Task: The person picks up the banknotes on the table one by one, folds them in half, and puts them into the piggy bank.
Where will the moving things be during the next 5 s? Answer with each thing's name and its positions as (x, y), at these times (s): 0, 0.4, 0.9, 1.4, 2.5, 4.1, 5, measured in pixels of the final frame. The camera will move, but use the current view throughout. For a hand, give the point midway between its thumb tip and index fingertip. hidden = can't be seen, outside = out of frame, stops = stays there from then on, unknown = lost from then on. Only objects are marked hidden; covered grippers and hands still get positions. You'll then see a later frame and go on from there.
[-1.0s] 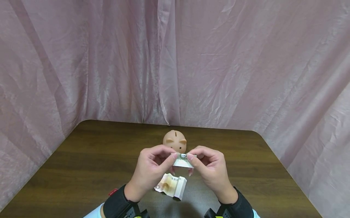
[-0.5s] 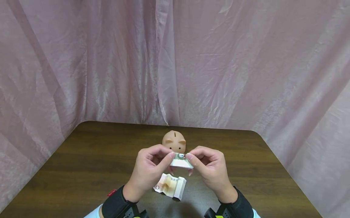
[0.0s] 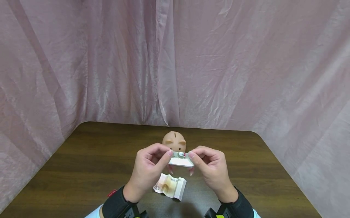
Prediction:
folded pale green banknote: (181, 159) (181, 155) (181, 152) (182, 158) (182, 160) (180, 161) (180, 165)
left hand: (171, 154) (173, 154) (181, 158) (177, 156) unknown
right hand: (187, 155) (188, 152) (177, 156) (181, 159) (183, 156) (183, 157) (179, 161)

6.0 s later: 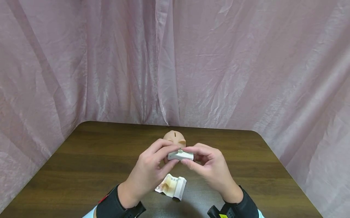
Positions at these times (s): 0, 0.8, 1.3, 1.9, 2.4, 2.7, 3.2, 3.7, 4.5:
folded pale green banknote: (181, 156) (182, 156) (181, 159) (180, 161) (179, 158) (179, 155) (179, 155) (179, 159) (180, 163)
left hand: (179, 153) (178, 158) (178, 159) (177, 162) (174, 159) (173, 155) (172, 154) unknown

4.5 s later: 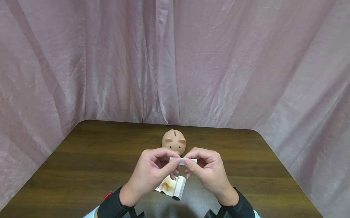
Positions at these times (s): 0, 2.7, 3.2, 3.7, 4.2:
folded pale green banknote: (183, 161) (181, 159) (182, 161) (179, 155) (180, 152)
right hand: (182, 161) (185, 159) (183, 162) (184, 154) unknown

